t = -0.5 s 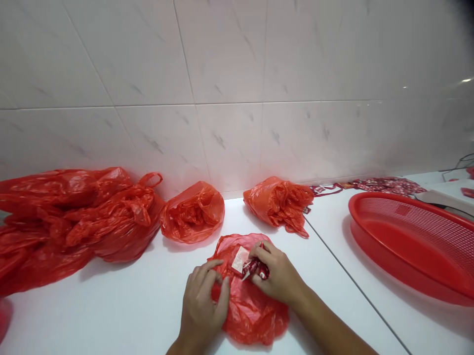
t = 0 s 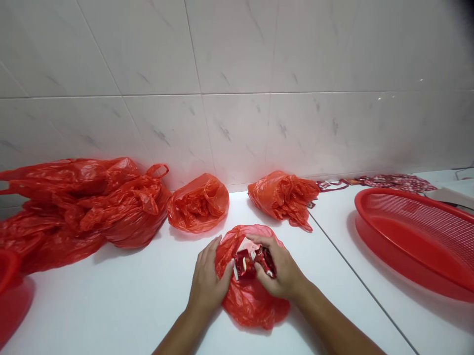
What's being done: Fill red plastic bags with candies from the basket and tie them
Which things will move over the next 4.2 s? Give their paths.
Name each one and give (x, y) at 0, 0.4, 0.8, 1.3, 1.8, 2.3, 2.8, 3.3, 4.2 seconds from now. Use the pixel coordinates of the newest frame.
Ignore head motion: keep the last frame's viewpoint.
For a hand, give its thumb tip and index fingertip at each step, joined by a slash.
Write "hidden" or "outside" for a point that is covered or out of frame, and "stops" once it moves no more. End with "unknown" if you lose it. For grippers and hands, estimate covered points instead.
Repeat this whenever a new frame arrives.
red plastic bag: (250, 284) (257, 287) (257, 286) (257, 286) (252, 281) (250, 278) (247, 276) (246, 275) (255, 261)
handful of wrapped candies: (252, 260) (251, 272) (253, 273) (251, 276) (250, 271) (247, 270) (242, 269) (242, 269) hidden
left hand: (229, 260)/(222, 239) (230, 258)/(232, 262) (232, 257)/(228, 272) (239, 269)/(237, 269) (235, 267)/(237, 263) (227, 269)/(233, 264) (222, 256)/(224, 276) (214, 249)/(221, 255) (230, 229)/(238, 224)
right hand: (260, 266)/(253, 239) (248, 274)/(250, 248) (268, 251)/(263, 247) (280, 243)/(278, 242) (260, 254)/(260, 248) (258, 266)/(254, 256) (266, 248)/(264, 236) (269, 242)/(272, 251) (254, 237)/(248, 208)

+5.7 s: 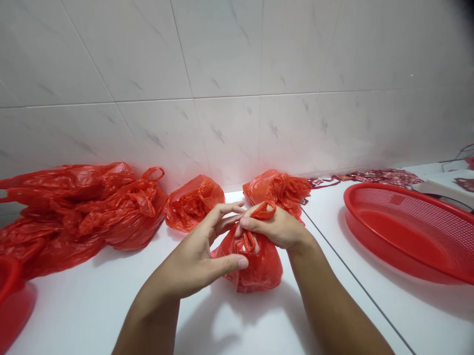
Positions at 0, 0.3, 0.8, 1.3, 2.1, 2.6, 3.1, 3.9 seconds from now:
red plastic bag: (253, 260) (252, 265) (248, 272) (234, 273) (239, 291) (258, 278) (255, 263) (258, 264)
left hand: (248, 260)/(247, 215) (244, 248)/(251, 242) unknown
right hand: (239, 222)/(238, 239) (248, 250)/(245, 248) (250, 230)/(249, 235) (249, 229)/(258, 242) (262, 241)/(270, 243) (274, 236)/(293, 238) (287, 226)/(298, 229) (278, 233)/(273, 217)

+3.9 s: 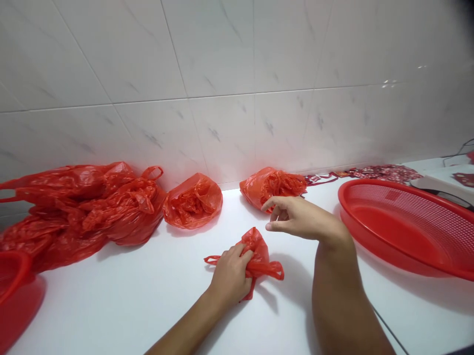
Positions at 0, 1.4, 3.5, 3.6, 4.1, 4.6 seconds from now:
red plastic bag: (252, 258) (236, 268) hidden hidden hidden hidden
left hand: (242, 276)/(253, 266) (245, 286)/(236, 239) unknown
right hand: (267, 228)/(263, 214) (242, 266)/(231, 251) (242, 246)/(243, 257) (242, 248)/(243, 258) (244, 251)/(242, 257) (245, 250)/(244, 255)

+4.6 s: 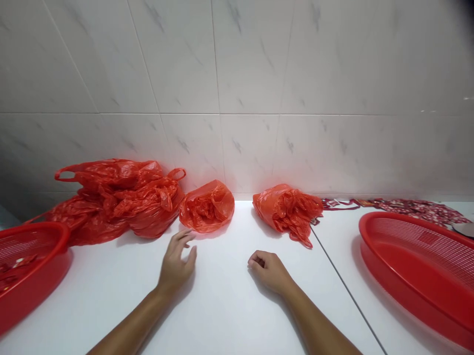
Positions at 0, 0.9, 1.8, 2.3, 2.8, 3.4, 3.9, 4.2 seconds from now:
red plastic bag: hidden hidden hidden (210, 213) (228, 235) (239, 236) (250, 242) (246, 258)
right hand: (253, 263)/(251, 269) (254, 266)/(251, 270) (254, 267)/(250, 271) (253, 265)/(248, 263) (256, 247)/(253, 249) (264, 243)/(260, 245) (286, 237)/(280, 239) (248, 270)/(244, 249)

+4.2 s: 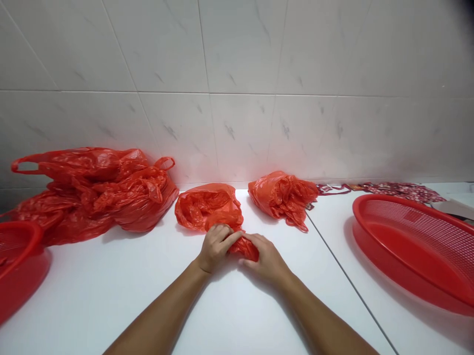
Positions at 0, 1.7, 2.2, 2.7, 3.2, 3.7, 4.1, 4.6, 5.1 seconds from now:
red plastic bag: (243, 247) (253, 231) (240, 224) (233, 233) (232, 234) (246, 236) (241, 238) (243, 256) (238, 253)
right hand: (245, 259)/(240, 238) (282, 221)/(276, 226) (262, 231)/(263, 224) (249, 247)/(254, 234) (251, 259)/(255, 225) (281, 222)/(280, 231) (271, 228)/(279, 239) (274, 233)/(278, 225) (240, 274)/(236, 276)

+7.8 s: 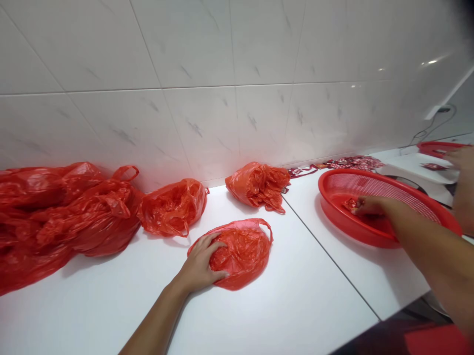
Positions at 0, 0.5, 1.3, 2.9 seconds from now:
handful of wrapped candies: hidden hidden (376, 175) (248, 231)
left hand: (221, 274)/(227, 249) (222, 274)/(227, 249) (220, 270)/(226, 247) (206, 255)/(209, 242)

